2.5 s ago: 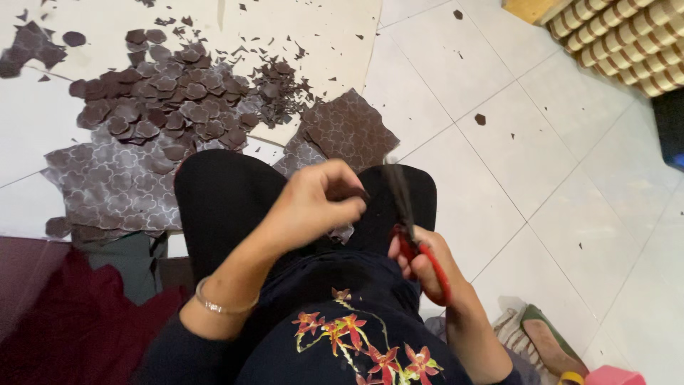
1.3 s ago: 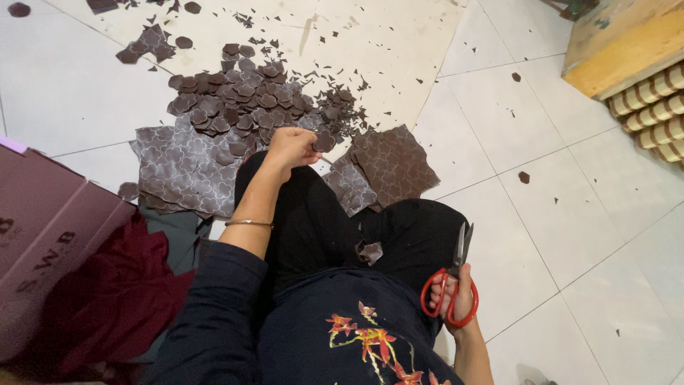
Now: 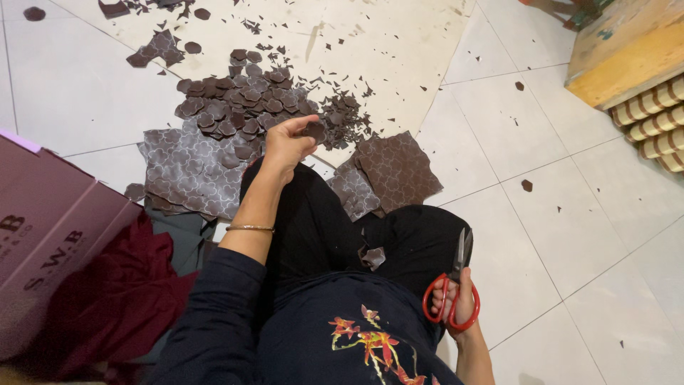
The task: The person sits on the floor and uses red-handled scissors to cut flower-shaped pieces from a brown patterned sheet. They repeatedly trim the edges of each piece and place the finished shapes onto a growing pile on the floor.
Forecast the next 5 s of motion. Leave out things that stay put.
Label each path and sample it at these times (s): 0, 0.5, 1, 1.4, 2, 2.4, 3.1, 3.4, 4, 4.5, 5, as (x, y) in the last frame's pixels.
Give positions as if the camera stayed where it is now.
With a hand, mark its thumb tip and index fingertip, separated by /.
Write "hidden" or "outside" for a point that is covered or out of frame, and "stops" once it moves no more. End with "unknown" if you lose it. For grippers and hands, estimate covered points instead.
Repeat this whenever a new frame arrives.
red-handled scissors: (456, 276) (458, 278) (457, 272) (436, 264) (439, 290) (438, 288) (458, 282) (462, 281) (449, 279) (453, 258) (473, 260)
brown flower-shaped piece: (313, 132) (283, 124) (252, 116) (403, 211) (419, 246) (418, 247) (302, 144) hidden hidden hidden hidden
brown flower-shaped piece: (373, 258) (373, 258) (373, 258) (373, 258) (373, 258) (373, 258) (373, 258) (373, 258) (380, 250) (422, 260) (438, 262)
left hand: (316, 139)/(320, 113) (274, 111)/(265, 94) (248, 104)/(246, 93) (401, 203)/(406, 174) (420, 244)/(425, 202) (421, 244)/(421, 201) (302, 129)/(293, 118) (338, 132)/(334, 115) (383, 247)/(382, 239) (416, 267)/(418, 261) (393, 253)/(399, 246)
right hand: (472, 268)/(440, 287) (471, 266)/(438, 287) (468, 263)/(438, 281) (443, 279)/(415, 276) (460, 322)/(415, 302) (459, 323)/(418, 306) (459, 294)/(438, 294) (461, 288)/(442, 294) (443, 286)/(430, 289) (424, 269)/(427, 261) (444, 265)/(442, 265)

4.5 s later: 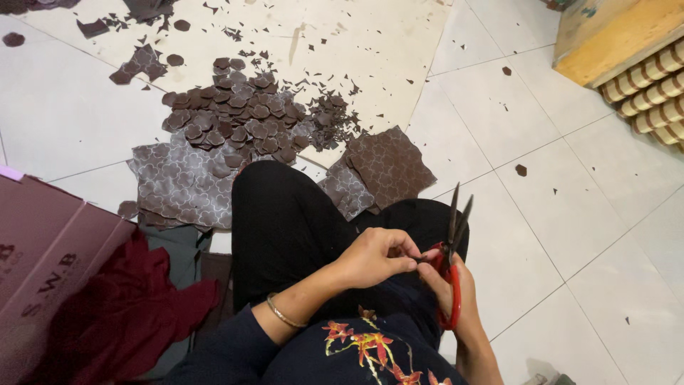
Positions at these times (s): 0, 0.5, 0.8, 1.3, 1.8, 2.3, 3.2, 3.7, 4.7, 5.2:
red-handled scissors: (450, 252) (469, 254) (476, 258) (465, 263) (436, 286) (431, 294) (429, 298) (427, 298) (432, 300) (433, 300)
brown flower-shaped piece: (420, 258) (437, 258) (440, 257) (432, 256) (421, 249) (419, 251) (416, 253) (414, 255) stops
left hand: (414, 266)/(415, 259) (391, 253)/(396, 246) (391, 258)/(396, 250) (423, 260)/(420, 254) (413, 253)/(413, 245) (414, 259)/(414, 248) (415, 263)/(410, 251) stops
right hand: (423, 266)/(426, 257) (442, 261)/(440, 261) (445, 263)/(446, 263) (431, 271)/(431, 277) (440, 316)/(411, 280) (439, 319)/(404, 289) (447, 323)/(404, 299) (453, 322)/(408, 306) (454, 327)/(423, 321) (451, 330)/(420, 316)

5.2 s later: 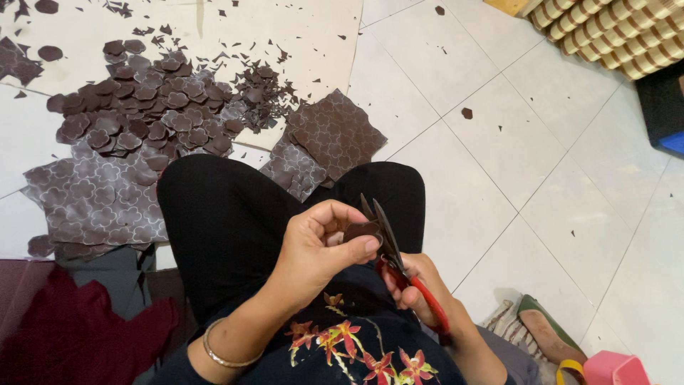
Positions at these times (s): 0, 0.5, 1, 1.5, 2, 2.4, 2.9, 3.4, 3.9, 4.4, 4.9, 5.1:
red-handled scissors: (398, 266) (407, 265) (409, 260) (411, 257) (421, 218) (425, 212) (389, 243) (390, 250) (391, 254) stops
brown flower-shaped piece: (362, 232) (359, 232) (359, 226) (353, 224) (362, 203) (370, 225) (366, 215) (366, 218) (365, 221) stops
left hand: (370, 241)/(364, 223) (366, 244)/(360, 223) (365, 239)/(360, 218) (355, 234)/(353, 219) (362, 205)/(360, 202) (377, 227)/(379, 216) (368, 220)/(361, 205) (370, 223)/(360, 202) (370, 228)/(361, 205) stops
right hand: (418, 294)/(389, 283) (423, 296)/(411, 285) (428, 288)/(419, 284) (433, 279)/(427, 287) (401, 238)/(397, 231) (398, 228)/(394, 225) (395, 276)/(363, 242) (406, 287)/(361, 246) (414, 286)/(372, 269) (415, 290)/(380, 277) (415, 294)/(370, 272) (417, 298)/(368, 266)

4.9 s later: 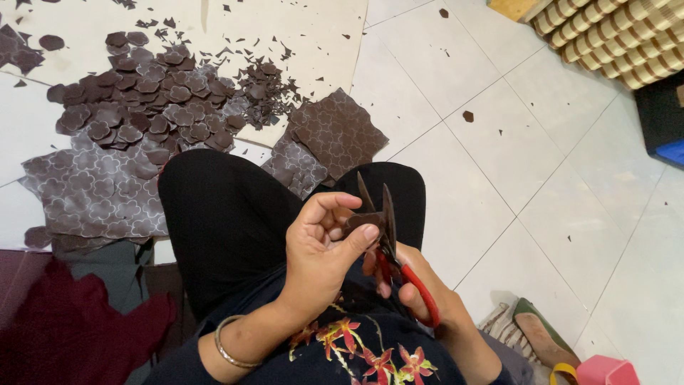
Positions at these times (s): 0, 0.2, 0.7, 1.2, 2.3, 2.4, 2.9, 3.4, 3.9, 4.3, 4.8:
red-handled scissors: (389, 255) (390, 255) (392, 258) (393, 262) (393, 260) (393, 260) (393, 261) (419, 240) (397, 246) (398, 246) (399, 240)
brown flower-shaped piece: (367, 222) (367, 224) (366, 224) (363, 223) (364, 225) (364, 225) (365, 226) (360, 213) (325, 177) (282, 155) (272, 156)
left hand: (370, 229)/(358, 204) (371, 230)/(359, 204) (370, 230)/(358, 204) (369, 227)/(354, 198) (371, 230)/(357, 199) (372, 229)/(356, 200) (372, 231)/(354, 195) (364, 218)/(356, 199) (325, 182)/(316, 166) (287, 162)/(284, 146) (262, 154)/(269, 144)
right hand: (416, 291)/(370, 270) (418, 296)/(368, 264) (422, 294)/(366, 260) (426, 296)/(368, 261) (423, 292)/(368, 262) (424, 293)/(367, 260) (425, 291)/(370, 264) (437, 272)/(390, 248) (389, 266)/(386, 257) (392, 253)/(387, 263) (396, 239)/(389, 258)

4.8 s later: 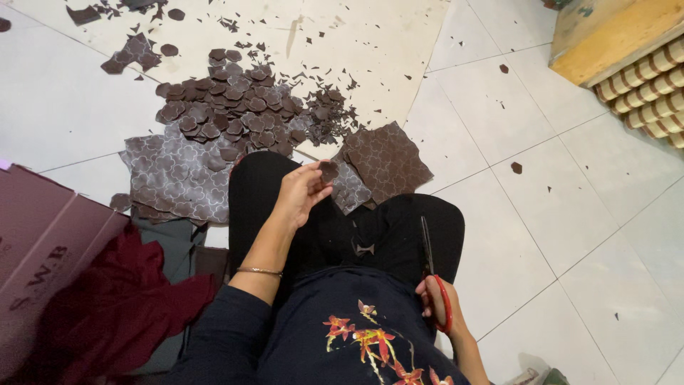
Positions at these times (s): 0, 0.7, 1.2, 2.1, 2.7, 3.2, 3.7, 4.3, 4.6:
red-handled scissors: (432, 274) (431, 272) (428, 282) (428, 289) (430, 288) (429, 287) (428, 285) (435, 275) (446, 269)
brown flower-shaped piece: (328, 171) (371, 210) (409, 246) (413, 249) (412, 248) (412, 246) (415, 247) (404, 229) (369, 196)
left hand: (321, 168)/(328, 159) (372, 213)/(377, 186) (407, 253)/(410, 215) (409, 255)/(411, 212) (408, 256)/(412, 209) (409, 252)/(412, 209) (413, 253)/(415, 221) (399, 235)/(401, 213) (361, 198)/(362, 185)
right hand: (429, 272)/(419, 290) (429, 277)/(415, 283) (446, 316)/(402, 290) (458, 320)/(410, 307) (465, 320)/(419, 315) (465, 319)/(419, 314) (463, 317)/(416, 312) (447, 304)/(418, 296) (442, 280)/(431, 288)

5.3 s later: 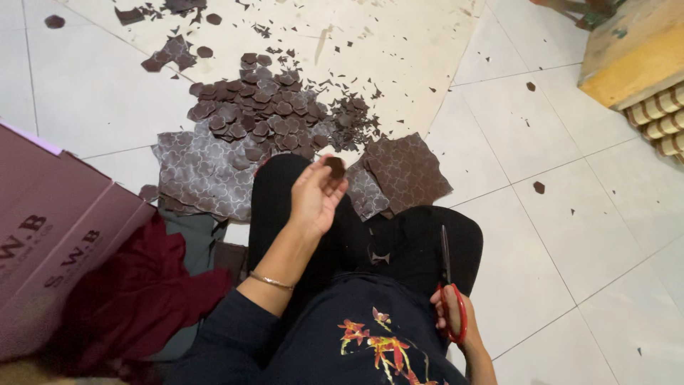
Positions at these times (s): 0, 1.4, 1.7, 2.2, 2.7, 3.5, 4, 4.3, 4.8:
red-handled scissors: (448, 284) (447, 278) (449, 278) (456, 277) (456, 276) stops
brown flower-shaped piece: hidden hidden hidden hidden hidden hidden (238, 158) (239, 158) (233, 143)
left hand: (328, 167)/(328, 156) (388, 249)/(398, 230) (386, 242)/(393, 229) (398, 226)/(396, 228) (239, 126)/(242, 116) (238, 132)/(244, 139) (229, 143)/(246, 147) (232, 142)/(247, 146) (241, 140)/(219, 124)
right hand: (448, 280)/(434, 298) (447, 275)/(438, 299) (449, 277)/(438, 297) (454, 277)/(445, 299) (454, 272)/(446, 296) (458, 272)/(454, 276) (450, 284)/(450, 265) (458, 267)/(453, 281) (459, 271)/(457, 294)

